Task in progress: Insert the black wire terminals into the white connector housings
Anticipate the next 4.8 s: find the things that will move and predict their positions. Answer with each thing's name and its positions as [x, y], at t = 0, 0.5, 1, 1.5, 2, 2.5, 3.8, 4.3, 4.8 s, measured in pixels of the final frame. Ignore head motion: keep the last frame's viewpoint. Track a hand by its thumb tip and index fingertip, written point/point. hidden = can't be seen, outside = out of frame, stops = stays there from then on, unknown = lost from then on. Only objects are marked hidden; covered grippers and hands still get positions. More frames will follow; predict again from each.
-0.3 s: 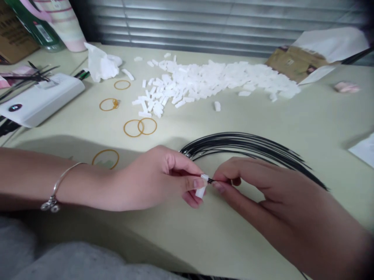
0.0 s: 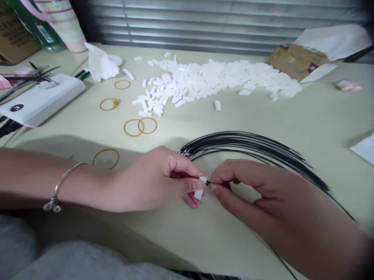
white connector housing: [200, 187] [203, 181] [199, 177] [201, 179] [203, 195] [205, 231] [203, 183] [203, 185] [204, 187]
small bunch of black wires: [257, 235] [263, 220] [258, 225] [260, 225] [257, 211] [280, 220] [223, 174] [222, 177] [222, 179]
left hand: [207, 187]/[207, 197] [210, 179]/[207, 193] [206, 175]/[210, 184] [207, 179]/[212, 186] [210, 197]/[208, 196] [214, 246]/[206, 236] [207, 177]/[212, 182] [211, 182]/[212, 188] [210, 183]/[209, 185]
right hand: [213, 183]/[214, 201] [235, 168]/[228, 179] [230, 171]/[219, 185] [228, 172]/[216, 189] unknown

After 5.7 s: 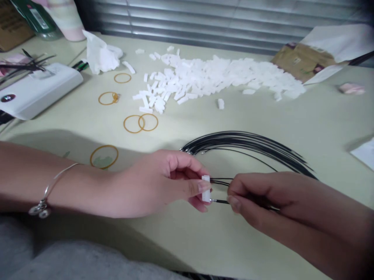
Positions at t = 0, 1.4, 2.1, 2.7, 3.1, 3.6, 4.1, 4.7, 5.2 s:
white connector housing: [206, 188] [204, 186] [207, 188] [202, 189] [203, 188] [202, 188] [209, 201] [210, 205] [207, 184]
small bunch of black wires: [224, 181] [223, 180] [220, 180] [220, 173] [221, 173] [220, 174] [287, 203] [285, 213] [252, 181]
pair of black wires: [272, 208] [270, 210] [265, 204] [258, 198] [258, 197] [244, 198] [287, 229] [288, 230] [283, 216]
black wire with metal terminal: hidden hidden hidden hidden hidden hidden [242, 151] [229, 145] [239, 160]
left hand: [211, 186]/[209, 188] [210, 185]/[211, 187] [214, 188]/[212, 184] [216, 195]/[202, 187] [215, 190]/[202, 182] [211, 188]/[204, 185] [211, 202]/[212, 199] [214, 207]/[211, 201] [213, 182]/[215, 179]
right hand: [227, 198]/[243, 222] [229, 201]/[239, 224] [228, 196]/[224, 212] [218, 188]/[224, 206] [219, 185]/[222, 202] [212, 190]/[222, 210] [247, 159]/[243, 166] [223, 146]/[217, 152] unknown

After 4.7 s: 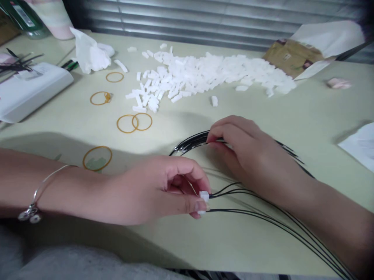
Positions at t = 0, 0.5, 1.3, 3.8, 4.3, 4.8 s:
white connector housing: [203, 202] [200, 181] [199, 181] [200, 211] [199, 250] [200, 249]
small bunch of black wires: [275, 207] [243, 177] [224, 172] [268, 227] [281, 266] hidden
pair of black wires: [278, 223] [272, 210] [224, 195] [264, 250] hidden hidden
black wire with metal terminal: [222, 142] [231, 157] [253, 192] [264, 242] hidden hidden
small bunch of black wires: hidden hidden hidden [242, 151] [243, 161] [244, 153]
left hand: [207, 204]/[204, 198] [206, 180]/[208, 176] [206, 179]/[204, 176] [220, 228]/[220, 220] outside/[222, 265] unknown

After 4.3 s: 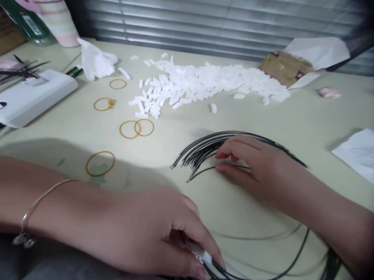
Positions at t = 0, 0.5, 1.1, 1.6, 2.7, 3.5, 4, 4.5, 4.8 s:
white connector housing: [202, 256] [202, 255] [203, 255] [204, 254] [204, 255] [201, 199] [200, 190] stops
small bunch of black wires: [280, 272] hidden hidden hidden hidden [284, 230] [268, 214] [228, 185] [223, 189]
pair of black wires: hidden hidden hidden hidden hidden [280, 262] [276, 252] [240, 213] [240, 214]
black wire with metal terminal: hidden hidden hidden hidden hidden [280, 252] [276, 241] [240, 209] [240, 210]
small bunch of black wires: [243, 167] [243, 160] [221, 162] [228, 161] [219, 163] [254, 177] [299, 195] [275, 199] [261, 189]
right hand: [220, 163]/[220, 166] [225, 158]/[224, 161] [213, 164]/[211, 168] [215, 163]/[213, 162] [212, 162]/[204, 164] unknown

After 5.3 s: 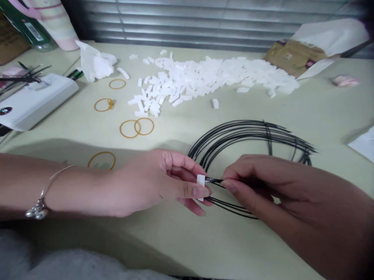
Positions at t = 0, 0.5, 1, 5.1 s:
white connector housing: [200, 187] [201, 188] [201, 187] [205, 194]
small bunch of black wires: [219, 184] [218, 185] [221, 185] [222, 193]
pair of black wires: [243, 214] [243, 214] [241, 210] [232, 214]
small bunch of black wires: [260, 189] [260, 185] [265, 183] [268, 211]
left hand: [212, 195]/[207, 184] [213, 195]/[208, 184] [214, 192]/[211, 180] [213, 198]/[211, 193]
right hand: [227, 177]/[226, 195] [222, 179]/[227, 199] [232, 177]/[231, 194] [242, 198]/[239, 212]

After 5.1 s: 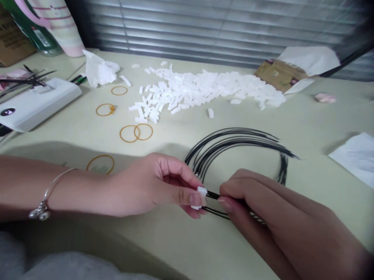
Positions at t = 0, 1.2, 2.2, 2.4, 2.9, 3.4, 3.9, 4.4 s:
white connector housing: [199, 198] [200, 211] [200, 208] [201, 196] [200, 197] [200, 196] stops
small bunch of black wires: [214, 196] [212, 206] [246, 207] [260, 201] [261, 199] [230, 203] [225, 200] [222, 198]
pair of black wires: [222, 215] [227, 233] [231, 229] [235, 218] [235, 217] [240, 218] [234, 214] [227, 212]
small bunch of black wires: [254, 214] [251, 212] [249, 206] [253, 196] [253, 193] [257, 195] [251, 191] [247, 195]
left hand: [206, 201]/[204, 196] [209, 215]/[199, 209] [208, 209]/[201, 205] [213, 196]/[204, 193] [213, 198]/[204, 193] [208, 196]/[202, 192] [206, 196]/[203, 192] [205, 194]/[202, 190]
right hand: [232, 201]/[230, 215] [216, 207]/[222, 221] [211, 202]/[218, 217] [227, 197]/[229, 199] [228, 191]/[225, 198] [226, 185]/[226, 198] [229, 181]/[228, 195] [227, 188]/[227, 199]

